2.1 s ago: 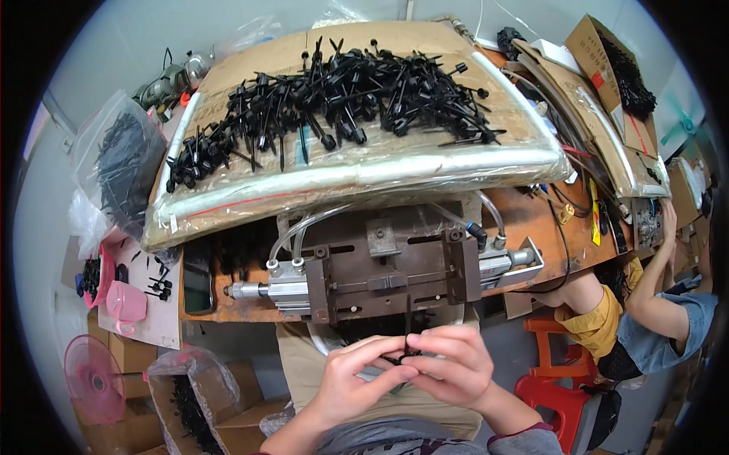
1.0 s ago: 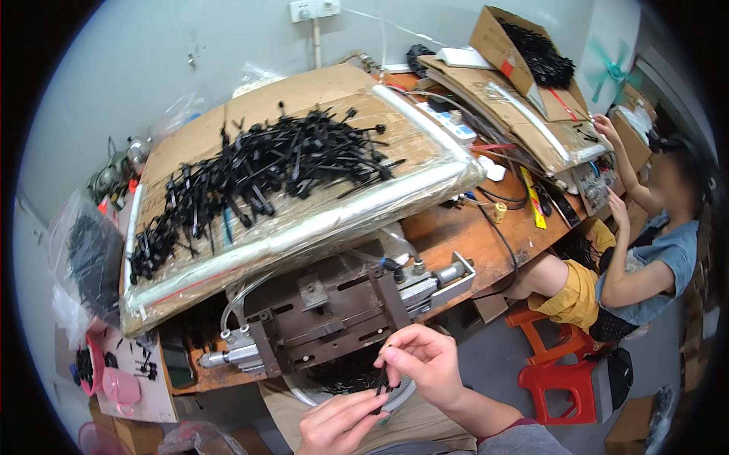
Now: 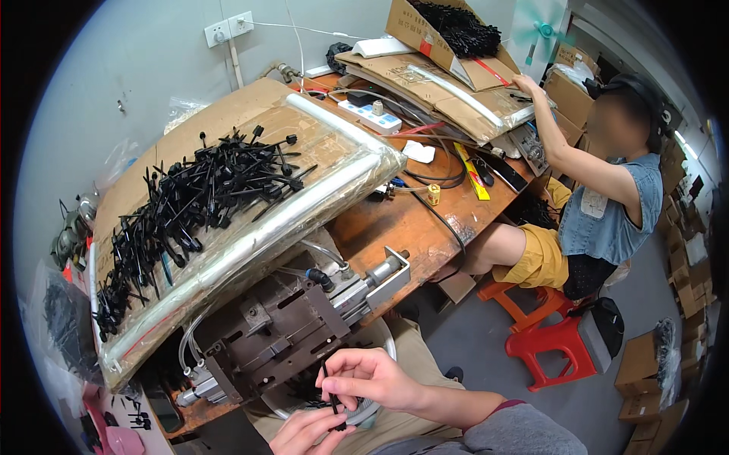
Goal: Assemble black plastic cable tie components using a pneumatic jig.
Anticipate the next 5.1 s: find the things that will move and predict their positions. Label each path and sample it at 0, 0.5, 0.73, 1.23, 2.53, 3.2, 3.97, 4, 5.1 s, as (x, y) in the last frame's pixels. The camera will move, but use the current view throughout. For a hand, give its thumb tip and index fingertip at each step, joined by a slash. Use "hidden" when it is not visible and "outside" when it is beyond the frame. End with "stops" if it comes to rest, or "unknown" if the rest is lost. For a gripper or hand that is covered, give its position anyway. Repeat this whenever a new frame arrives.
black plastic cable tie: (333, 400) (327, 405) (316, 405) (303, 408) (336, 393) (285, 365) (276, 343) (277, 341) (271, 343)
left hand: (348, 424)/(339, 414) (347, 425)/(335, 415) (340, 425)/(325, 414) (332, 426)/(317, 418) (351, 428)/(340, 414) (320, 401)/(307, 389) (305, 385)/(296, 373) (305, 385)/(296, 373) (301, 387)/(292, 379)
right hand: (329, 383)/(318, 379) (551, 340)/(560, 266) (425, 345)/(421, 295) (369, 372)/(356, 343) (331, 369)/(322, 374) (398, 356)/(394, 338) (452, 331)/(451, 286) (423, 344)/(424, 305) (357, 392)/(348, 377)

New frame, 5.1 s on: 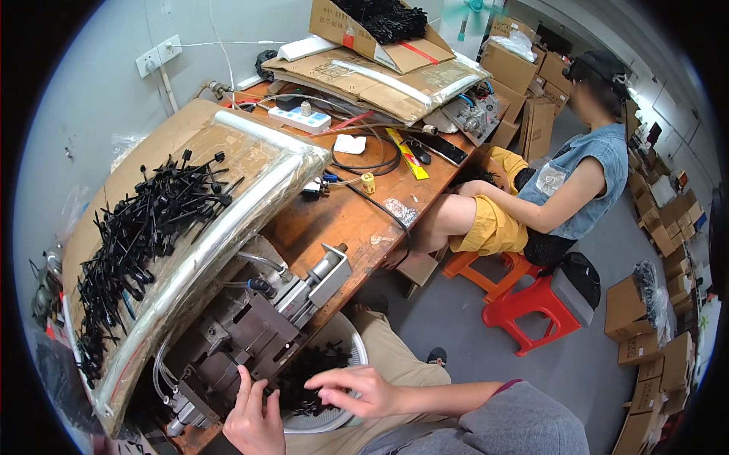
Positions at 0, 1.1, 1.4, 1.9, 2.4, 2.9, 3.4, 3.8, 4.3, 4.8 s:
bunch of black cable ties: hidden hidden hidden hidden (188, 208) (165, 182) (164, 152) (143, 151) (262, 364) (281, 347)
left hand: (274, 396)/(263, 390) (362, 427)/(347, 409) (352, 417)/(350, 412) (362, 419)/(349, 400) (362, 417)/(349, 396) (361, 418)/(350, 398) (352, 419)/(339, 397) (295, 417)/(274, 404) (268, 406)/(261, 388) (251, 407)/(237, 396)
right hand: (327, 392)/(313, 378) (335, 423)/(325, 416) (324, 400)/(312, 392) (210, 215)/(203, 196) (195, 219)/(183, 195) (167, 204)/(163, 191) (153, 150)/(160, 149) (144, 139)/(144, 141) (261, 375)/(254, 368) (278, 353)/(269, 350)

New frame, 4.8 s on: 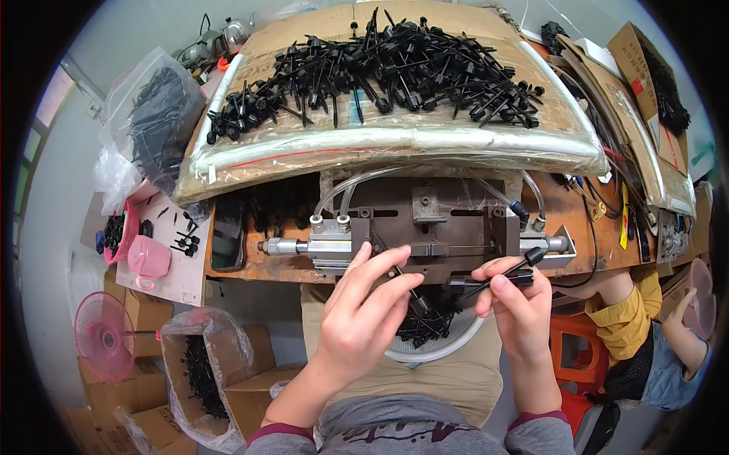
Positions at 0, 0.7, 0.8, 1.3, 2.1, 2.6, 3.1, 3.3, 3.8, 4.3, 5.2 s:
bunch of black cable ties: (501, 276) (531, 294) (524, 296) (504, 291) (511, 300) (505, 302) (509, 291) (517, 288) (476, 291) (437, 253) hidden
black plastic cable tie: (401, 276) (430, 241) (430, 241) (431, 245) hidden hidden hidden hidden hidden hidden hidden
black plastic cable tie: hidden hidden hidden hidden hidden hidden (430, 259) (430, 246) (429, 244) (425, 294) hidden
left hand: (405, 298)/(417, 281) (430, 298)/(432, 280) (431, 298)/(431, 281) (441, 316)/(443, 290) (429, 300)/(433, 280) (437, 309)/(440, 287) (432, 317)/(435, 295) (429, 302)/(430, 284) (430, 298)/(431, 283) (425, 348)/(423, 326) (413, 361)/(413, 356)
right hand: (494, 279)/(485, 268) (505, 293)/(517, 277) (502, 293)/(514, 280) (485, 293)/(491, 282) (493, 306)/(505, 289) (497, 300)/(499, 299) (512, 289)/(492, 273) (570, 293)/(504, 270) (457, 328)/(470, 306) (438, 309)/(442, 295) (621, 198)/(610, 171)

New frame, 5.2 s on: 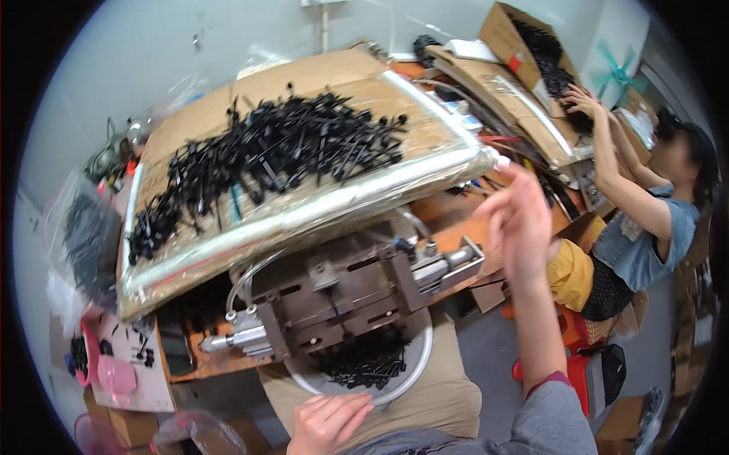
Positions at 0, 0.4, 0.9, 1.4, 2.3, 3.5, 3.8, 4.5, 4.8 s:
bunch of black cable ties: hidden hidden hidden (356, 153) (377, 120) (420, 301) (411, 320) (430, 311) (434, 311)
black plastic cable tie: hidden hidden hidden hidden hidden hidden hidden (353, 319) (349, 300)
left hand: (372, 405)/(369, 401) (386, 404)/(385, 402) (386, 406)/(386, 400) (386, 406)/(386, 400) (374, 400)/(370, 385) (364, 350)/(359, 334) (362, 352)/(359, 335) (371, 365)/(361, 349) (368, 348)/(361, 333)
right hand: (519, 191)/(502, 169) (545, 119)/(533, 118) (378, 165)/(363, 138) (376, 161)/(365, 139) (366, 136)/(362, 122) (415, 308)/(409, 297) (405, 324)/(407, 317) (416, 320)/(406, 305) (458, 321)/(417, 294)

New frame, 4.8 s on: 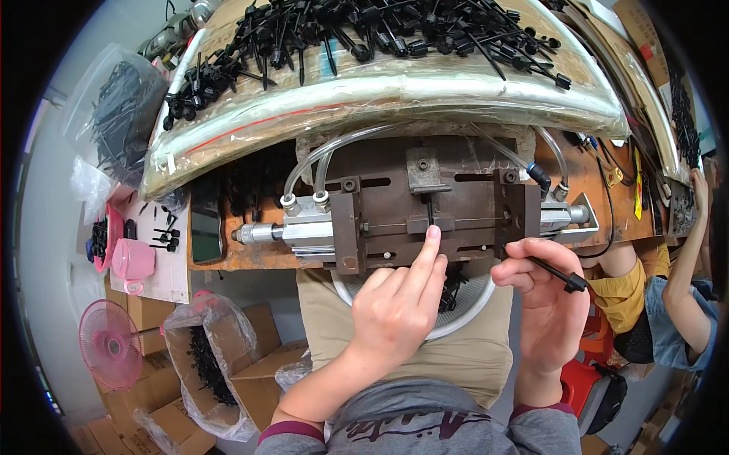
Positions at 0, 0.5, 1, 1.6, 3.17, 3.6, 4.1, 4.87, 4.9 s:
bunch of black cable ties: (549, 268) (501, 280) (432, 223) (433, 234) hidden hidden hidden hidden hidden
black plastic cable tie: (431, 216) (431, 216) (404, 264) (414, 295) hidden hidden hidden hidden hidden
black plastic cable tie: hidden hidden hidden hidden (181, 105) (167, 107) (462, 288) (459, 294) (459, 295)
left hand: (435, 281)/(435, 262) (435, 281)/(435, 264) (413, 316)/(405, 295) (410, 344)/(412, 324) (184, 118)/(174, 99) (170, 123)/(158, 106) (428, 347)/(442, 327) (422, 353)/(435, 334) (422, 353)/(434, 335)
right hand: (580, 294)/(528, 237) (470, 322)/(492, 294) (443, 288)/(441, 269) (447, 277)/(442, 267) (541, 287)/(535, 265) (529, 298)/(525, 281) (484, 247)/(463, 251) (476, 258)/(455, 263) (475, 259)/(455, 263)

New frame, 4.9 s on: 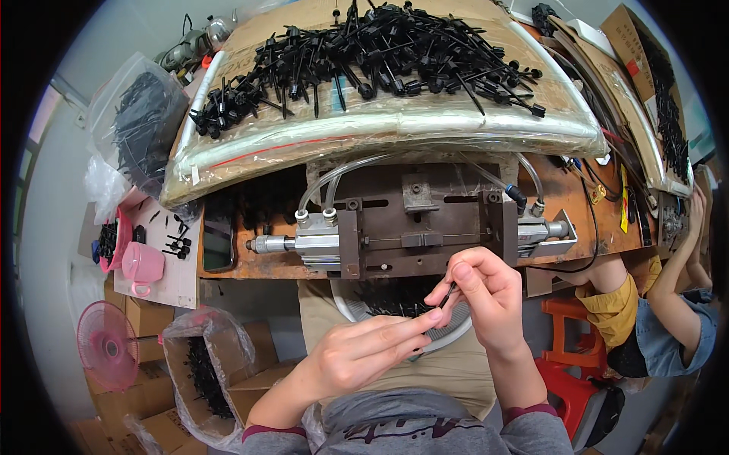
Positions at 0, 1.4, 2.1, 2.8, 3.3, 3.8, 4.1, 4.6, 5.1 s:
black plastic cable tie: (447, 298) (444, 302) (425, 231) (425, 231) (428, 316) (426, 347) hidden hidden hidden
bunch of black cable ties: hidden hidden hidden hidden (446, 65) (510, 34) (504, 64) (495, 225) (507, 241)
black plastic cable tie: hidden hidden hidden hidden hidden hidden hidden (456, 304) (424, 232)
left hand: (415, 352)/(425, 333) (414, 353)/(425, 333) (425, 291)/(424, 275) (425, 291)/(425, 278) (424, 355)/(425, 341) (425, 364)/(427, 347) (434, 343)/(428, 308) (439, 347)/(443, 320) (423, 292)/(425, 276)
right hand: (460, 267)/(443, 271) (452, 282)/(438, 285) (464, 305)/(461, 294) (478, 76)/(456, 62) (445, 73)/(439, 58) (512, 20)/(510, 19) (526, 58)/(518, 50) (506, 217)/(503, 203) (533, 234)/(529, 220)

